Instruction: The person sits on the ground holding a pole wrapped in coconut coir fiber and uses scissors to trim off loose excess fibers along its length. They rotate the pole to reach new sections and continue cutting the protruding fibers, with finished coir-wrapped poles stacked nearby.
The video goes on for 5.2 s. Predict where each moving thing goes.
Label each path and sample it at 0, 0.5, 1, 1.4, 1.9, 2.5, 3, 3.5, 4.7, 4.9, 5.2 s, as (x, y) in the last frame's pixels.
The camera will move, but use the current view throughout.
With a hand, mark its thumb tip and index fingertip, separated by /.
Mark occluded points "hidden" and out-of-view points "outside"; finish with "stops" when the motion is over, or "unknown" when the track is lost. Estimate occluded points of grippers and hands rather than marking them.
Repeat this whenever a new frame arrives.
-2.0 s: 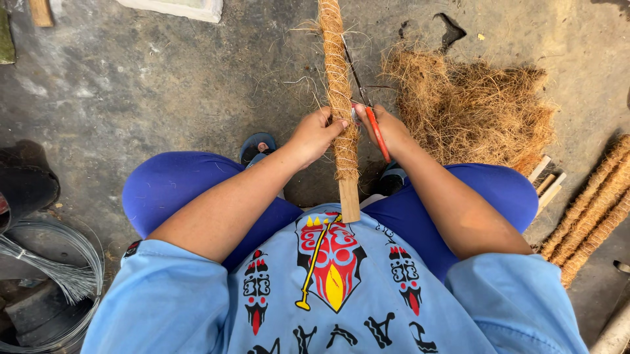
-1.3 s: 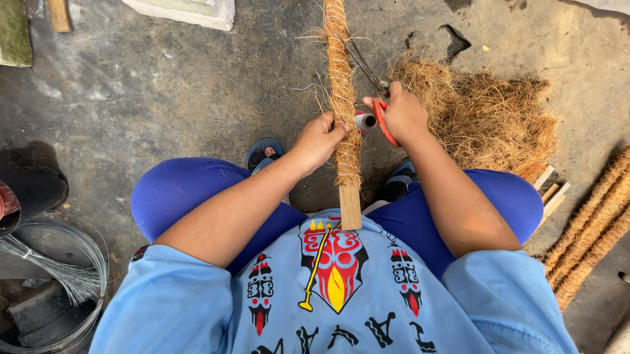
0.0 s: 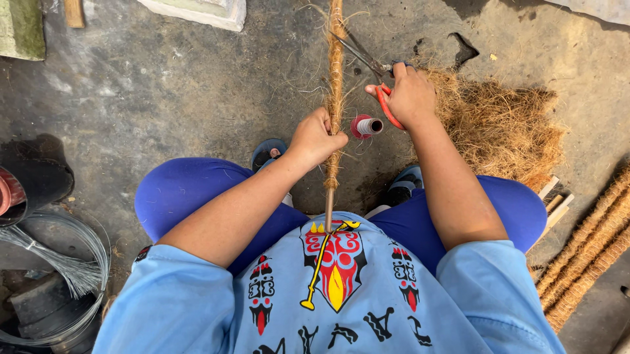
coir-wrapped wooden pole: (336, 103) (294, 105) (232, 145) (235, 181) (224, 235) (209, 157) (235, 55) (230, 73) (219, 15) (217, 12) (254, 32)
scissors with red and blue handles: (379, 71) (362, 76) (314, 113) (315, 140) (325, 186) (295, 133) (308, 42) (292, 54) (266, 9) (272, 10) (306, 38)
left hand: (344, 137)/(329, 128) (309, 145)/(285, 124) (247, 194)/(223, 168) (243, 237)/(223, 209) (230, 283)/(211, 256) (211, 208)/(195, 177) (235, 110)/(223, 76) (228, 121)/(215, 88) (227, 47)/(207, 26) (229, 47)/(207, 19) (262, 70)/(245, 42)
right hand: (361, 89)/(396, 72) (340, 90)/(380, 90) (293, 130)/(333, 110) (299, 162)/(338, 136) (306, 203)/(347, 194) (279, 150)/(315, 136) (290, 58)/(326, 41) (278, 71)/(313, 55) (246, 23)/(279, 11) (259, 19)/(292, 13) (294, 57)/(321, 31)

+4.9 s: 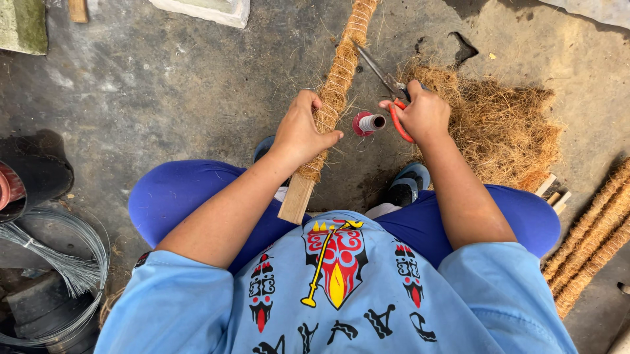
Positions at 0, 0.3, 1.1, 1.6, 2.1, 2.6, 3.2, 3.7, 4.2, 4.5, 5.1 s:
coir-wrapped wooden pole: (334, 96) (369, 114) (359, 86) (342, 66) (351, 44) (355, 32) (358, 10) outside outside outside outside
scissors with red and blue handles: (392, 88) (418, 112) (406, 95) (372, 75) (402, 64) (403, 50) (426, 32) (422, 20) (435, 12) (439, 33) (404, 55)
left hand: (344, 134)/(321, 104) (373, 154)/(357, 124) (373, 107)/(348, 74) (365, 81)/(353, 55) (358, 72)/(341, 49) (363, 54)/(351, 35) (358, 22)/(354, 12) outside outside outside outside
right hand: (376, 98)/(415, 91) (405, 133)/(435, 103) (384, 106)/(413, 87) (355, 92)/(382, 51) (392, 88)/(430, 73) (395, 81)/(430, 45) (412, 59)/(452, 49) (405, 49)/(439, 30) (416, 48)/(460, 35) (421, 61)/(464, 48) (387, 87)/(429, 58)

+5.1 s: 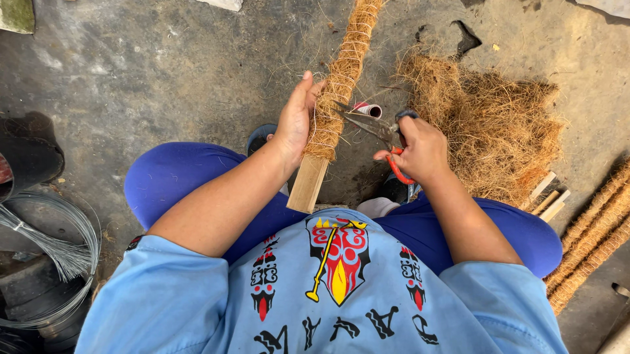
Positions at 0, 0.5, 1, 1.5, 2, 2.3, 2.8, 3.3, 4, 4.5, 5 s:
coir-wrapped wooden pole: (337, 95) (334, 90) (335, 89) (336, 89) (341, 90) (342, 90) (340, 93) (339, 94) (343, 95) (350, 93) (351, 90)
scissors with red and blue handles: (385, 132) (393, 128) (381, 130) (401, 124) (378, 132) (393, 134) (390, 117) (400, 122) (391, 100) (415, 97) (398, 100)
left hand: (305, 71)/(342, 79) (288, 60)/(340, 68) (275, 57)/(332, 65) (277, 55)/(333, 64) (280, 62)/(338, 70) (283, 59)/(338, 68) (285, 63)/(339, 72) (284, 63)/(333, 73) (294, 68)/(339, 77) (300, 67)/(347, 76) (315, 71)/(350, 79)
right hand: (371, 156)/(404, 133) (382, 160)/(413, 115) (368, 161)/(403, 123) (385, 154)/(425, 132) (364, 162)/(401, 130) (376, 156)/(414, 142) (378, 150)/(412, 110) (383, 139)/(422, 133) (377, 129)/(415, 97) (393, 118)/(427, 118) (385, 129)/(425, 108)

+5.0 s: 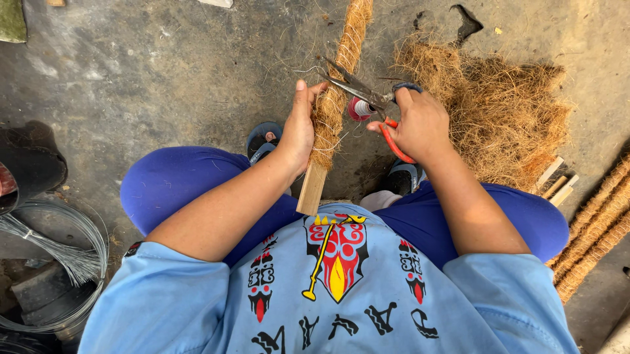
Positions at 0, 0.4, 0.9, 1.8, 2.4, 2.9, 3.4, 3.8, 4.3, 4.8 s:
coir-wrapped wooden pole: (333, 96) (336, 93) (336, 91) (341, 91) stops
scissors with red and blue handles: (376, 101) (399, 96) (391, 99) (409, 100) (392, 100) (408, 99) (393, 93) (420, 88) (405, 81) (397, 80)
left hand: (299, 83)/(333, 86) (338, 113)/(332, 80) (339, 114)/(332, 76) (340, 103)/(334, 84) (347, 116)/(336, 93) (348, 108)/(339, 86) (344, 116)/(334, 90) (343, 103)/(339, 83) (346, 107)/(343, 87) (341, 115)/(336, 93)
right hand: (366, 129)/(402, 107) (384, 120)/(419, 114) (381, 127)/(412, 100) (398, 125)/(431, 105) (379, 126)/(417, 112) (397, 125)/(430, 102) (382, 121)/(419, 99) (403, 112)/(434, 104) (390, 103)/(425, 82) (383, 98)/(419, 96)

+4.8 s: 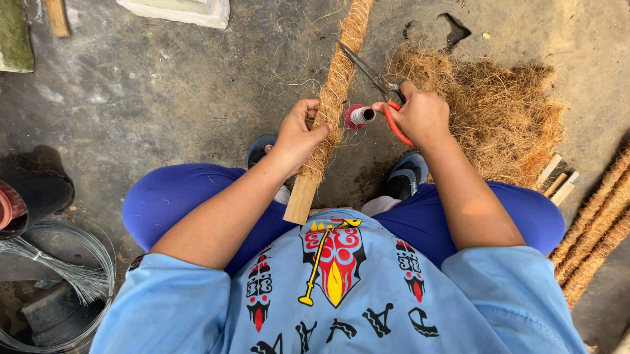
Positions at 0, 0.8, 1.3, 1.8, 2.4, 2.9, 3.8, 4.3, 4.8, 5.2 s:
scissors with red and blue handles: (385, 88) (390, 76) (382, 81) (395, 74) (390, 75) (404, 127) (387, 148) (404, 144) (389, 146) (396, 135)
left hand: (330, 127)/(324, 105) (328, 129)/(326, 110) (333, 136)/(327, 115) (330, 134)/(323, 114) (328, 126)/(324, 106) (314, 97)/(323, 87) (314, 99)/(330, 95) (296, 86)/(331, 89) (291, 90)/(333, 94) (291, 89)/(337, 93)
right hand: (372, 108)/(408, 103) (378, 100)/(416, 76) (372, 102)/(406, 81) (380, 95)/(417, 76) (372, 92)/(408, 90) (393, 154)/(421, 131) (372, 175)/(406, 148) (389, 169)/(420, 138) (374, 172)/(409, 150) (384, 163)/(417, 131)

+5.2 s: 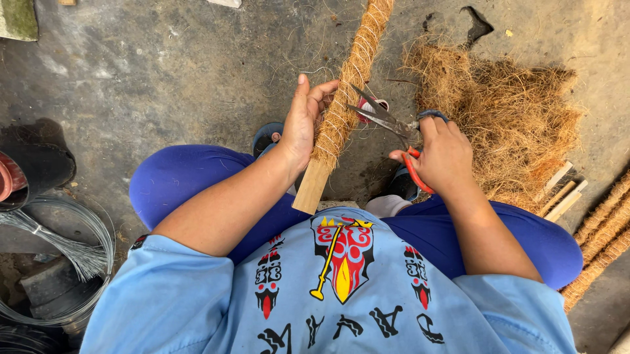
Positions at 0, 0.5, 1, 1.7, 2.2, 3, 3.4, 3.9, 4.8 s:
coir-wrapped wooden pole: (345, 98) (346, 98) (347, 95) (345, 94) (340, 95) (338, 106) (335, 111) (329, 113) (326, 116)
scissors with red and blue handles: (401, 129) (392, 126) (395, 117) (397, 109) (431, 109) (396, 124) (384, 119) (376, 124) (373, 115)
left hand: (300, 75)/(345, 82) (298, 78)/(343, 85) (305, 78)/(345, 84) (331, 92)/(341, 85) (326, 91)/(336, 77) (326, 109)/(331, 96) (325, 118)/(328, 103) (321, 122)/(324, 107) (317, 126)/(319, 113)
right hand: (387, 156)/(422, 126) (377, 151)/(416, 132) (383, 144)/(421, 118) (384, 138)/(425, 120) (410, 131)/(443, 112) (380, 140)/(415, 135) (373, 141)/(403, 117) (365, 142)/(397, 135) (363, 130)/(394, 127)

